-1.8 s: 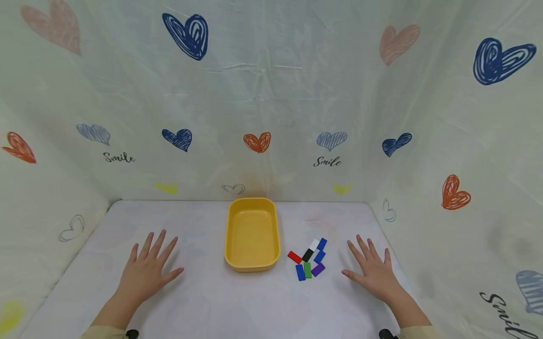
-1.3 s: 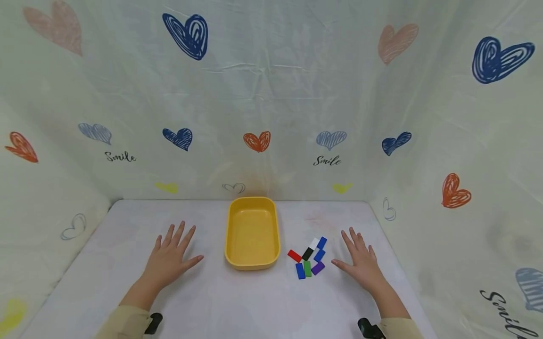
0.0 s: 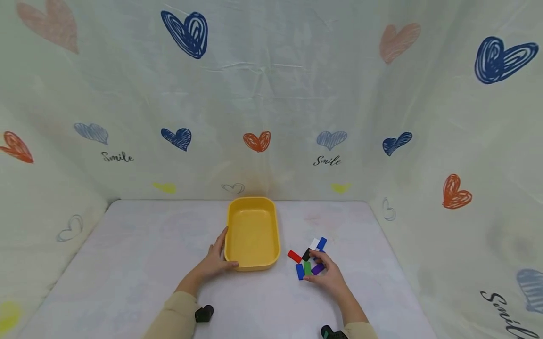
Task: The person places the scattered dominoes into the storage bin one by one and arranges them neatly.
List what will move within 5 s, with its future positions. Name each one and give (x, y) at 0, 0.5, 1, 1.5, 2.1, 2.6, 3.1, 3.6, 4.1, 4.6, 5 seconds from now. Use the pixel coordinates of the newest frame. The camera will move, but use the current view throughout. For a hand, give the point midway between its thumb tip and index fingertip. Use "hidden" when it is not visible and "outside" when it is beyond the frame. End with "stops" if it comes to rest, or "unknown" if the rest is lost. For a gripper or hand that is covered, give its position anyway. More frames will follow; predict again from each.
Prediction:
blue domino: (300, 271) (300, 271) (300, 271) (300, 272) (301, 270) (296, 251) (273, 237) (258, 225) (250, 214) (246, 210) (244, 212)
right hand: (303, 266) (299, 272) (297, 274) (296, 274) (297, 273) (293, 253) (270, 238) (256, 226) (247, 216) (243, 212) (241, 214)

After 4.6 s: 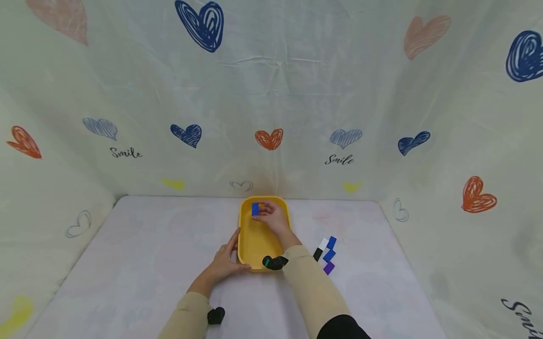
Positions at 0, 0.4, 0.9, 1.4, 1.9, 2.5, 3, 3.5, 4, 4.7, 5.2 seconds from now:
right hand: (251, 211) (249, 213) (250, 217) (250, 218) (249, 218) (249, 218) (251, 210) (269, 208) (291, 225) (310, 257) (318, 269)

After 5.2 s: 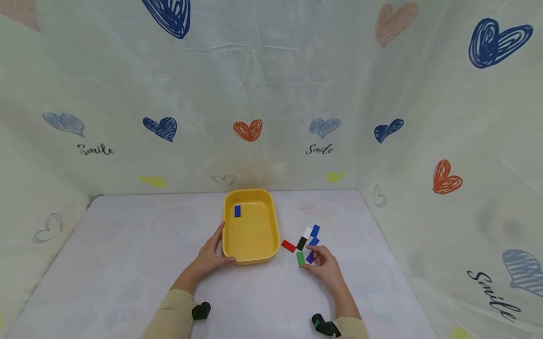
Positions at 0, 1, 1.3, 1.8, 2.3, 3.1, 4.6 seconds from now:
green domino: (300, 258) (301, 258) (301, 259) (302, 258) (300, 246) (275, 226) (243, 206)
right hand: (301, 258) (297, 261) (297, 261) (298, 260) (296, 248) (272, 228) (241, 207)

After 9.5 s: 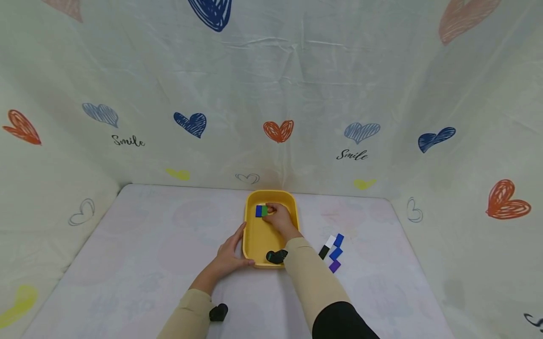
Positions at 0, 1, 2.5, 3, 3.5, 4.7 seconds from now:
right hand: (261, 213) (261, 213) (328, 251) (336, 261) (333, 265) (331, 265)

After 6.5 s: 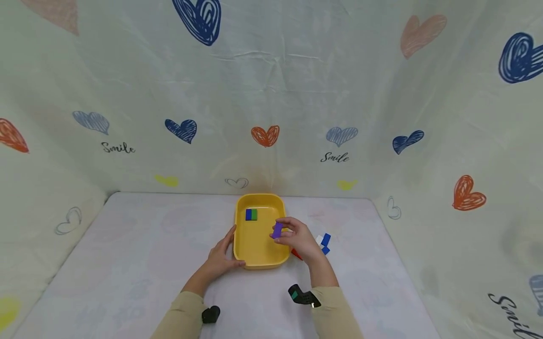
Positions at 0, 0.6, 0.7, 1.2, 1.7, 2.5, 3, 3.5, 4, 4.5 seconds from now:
purple domino: (277, 230) (261, 222) (259, 221) (254, 216) (251, 213) (248, 220) (249, 224) stops
right hand: (271, 231) (258, 221) (256, 220) (251, 218) (249, 214) (245, 222) (245, 227) stops

